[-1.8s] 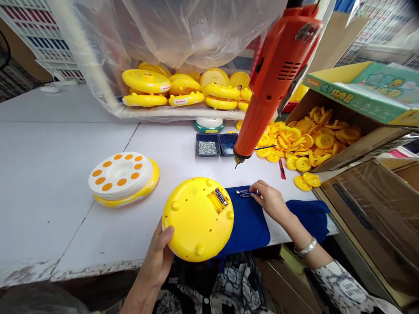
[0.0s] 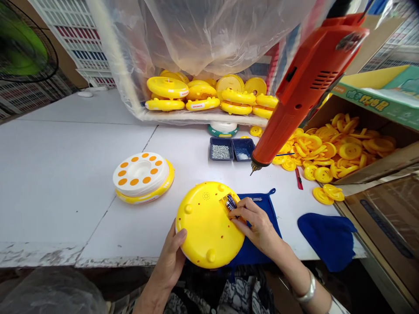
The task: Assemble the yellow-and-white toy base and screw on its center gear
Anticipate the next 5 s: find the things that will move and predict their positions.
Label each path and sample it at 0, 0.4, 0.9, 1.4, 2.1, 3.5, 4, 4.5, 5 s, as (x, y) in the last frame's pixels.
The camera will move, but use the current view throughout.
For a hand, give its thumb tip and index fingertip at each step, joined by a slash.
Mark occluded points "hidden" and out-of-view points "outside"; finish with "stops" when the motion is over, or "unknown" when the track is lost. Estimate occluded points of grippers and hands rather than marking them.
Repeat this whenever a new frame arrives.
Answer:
yellow-and-white toy base: (210, 224) (210, 225) (211, 225) (208, 224) (208, 225) (207, 223) (217, 211) (227, 222) (227, 222)
dark AA battery: (257, 199) (257, 199) (256, 199) (255, 199) (220, 209) (216, 203) hidden hidden hidden
left hand: (186, 226)/(187, 210) (186, 226)/(188, 209) (191, 225)/(189, 209) (183, 222)/(184, 211) (183, 225)/(187, 210) (181, 227)/(185, 213) (210, 238)/(206, 201) (219, 246)/(243, 234) (201, 213)/(202, 211)
right hand: (235, 217)/(229, 216) (235, 215)/(232, 217) (248, 203)/(244, 201) (255, 202)/(251, 201) (221, 201)/(216, 198) (224, 212)/(224, 219) (263, 206)/(251, 198) (260, 218)/(250, 208) (257, 219)/(249, 210)

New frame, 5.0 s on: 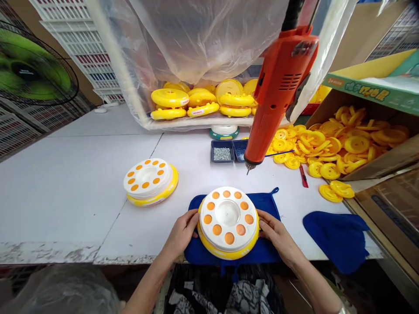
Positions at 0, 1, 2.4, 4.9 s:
yellow-and-white toy base: (228, 222) (159, 144) stops
left hand: (202, 212)/(204, 212) (136, 139)/(141, 148) (125, 167)/(127, 171) (188, 292)/(195, 272)
right hand: (258, 218)/(251, 210) (182, 144)/(183, 144) (181, 165)/(179, 165) (279, 238)/(271, 225)

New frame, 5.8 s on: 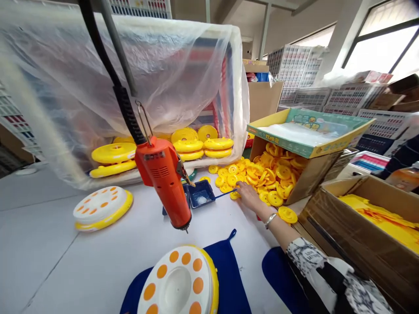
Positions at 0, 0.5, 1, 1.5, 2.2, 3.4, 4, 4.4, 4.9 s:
yellow center gear: (236, 195) (243, 195) (232, 289) outside (176, 301) (176, 294) (170, 295) (177, 294) (173, 298)
right hand: (235, 195)/(235, 191) (240, 196)/(243, 196) outside/(244, 297) outside outside/(170, 281) outside/(171, 282) (181, 304)/(166, 284) (178, 312)/(172, 278) outside/(168, 283)

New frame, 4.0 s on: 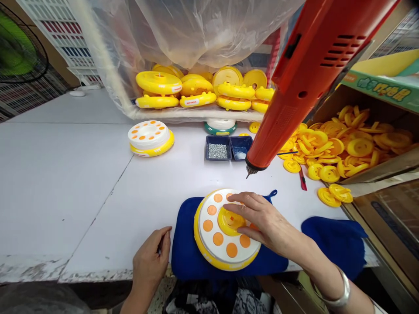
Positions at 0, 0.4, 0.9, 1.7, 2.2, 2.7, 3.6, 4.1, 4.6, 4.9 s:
right hand: (239, 227)/(226, 210) (230, 231)/(225, 207) (235, 235)/(224, 209) (235, 235)/(226, 213) (233, 241)/(226, 208) (231, 237)/(224, 208) (229, 236)/(225, 212) (236, 228)/(227, 207) (253, 217)/(242, 201) (244, 220)/(234, 212)

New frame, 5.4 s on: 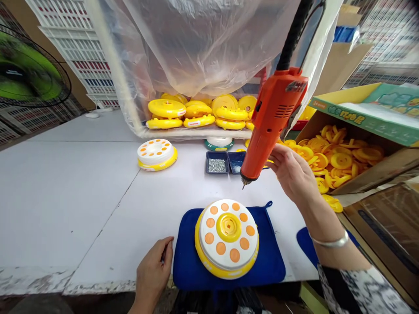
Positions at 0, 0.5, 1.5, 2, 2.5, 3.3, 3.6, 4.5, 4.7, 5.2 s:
orange electric screwdriver: (272, 122) (276, 122) (319, 126) (321, 126) (324, 126) (361, 122) hidden hidden hidden hidden
small silver screw: hidden hidden hidden hidden hidden hidden hidden (239, 238) (242, 237) (254, 271)
left hand: (171, 243)/(174, 239) (171, 244)/(175, 240) (218, 167)/(216, 165) (220, 165)/(218, 162) (219, 164)/(217, 161) (211, 207)/(211, 203) (231, 224)/(231, 219) (242, 229)/(243, 223) (247, 228)/(246, 223) (250, 245)/(245, 237)
right hand: (286, 150)/(269, 147) (263, 142)/(238, 150) (315, 144)/(291, 146) unknown

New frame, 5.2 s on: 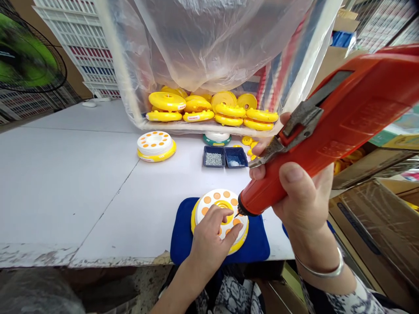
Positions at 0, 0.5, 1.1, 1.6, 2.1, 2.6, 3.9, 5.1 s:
orange electric screwdriver: (334, 124) (313, 131) (295, 133) (290, 135) (286, 138) (284, 141) (260, 159) (251, 166)
small silver screw: (234, 217) (234, 215) (234, 211) (233, 211) (233, 211) (224, 197) (213, 187) hidden
left hand: (238, 224)/(234, 218) (238, 214)/(242, 222) (237, 213)/(235, 217) (234, 211)/(234, 218) (234, 212)/(233, 219) (225, 215)/(225, 212) (169, 236)/(171, 233) (168, 237)/(171, 233)
right hand: (282, 164)/(274, 170) (269, 167)/(267, 176) (257, 168)/(255, 165) (256, 172)/(261, 167) (256, 176)/(258, 157) (252, 173)/(260, 152) (227, 187)/(231, 171) (222, 191)/(231, 165)

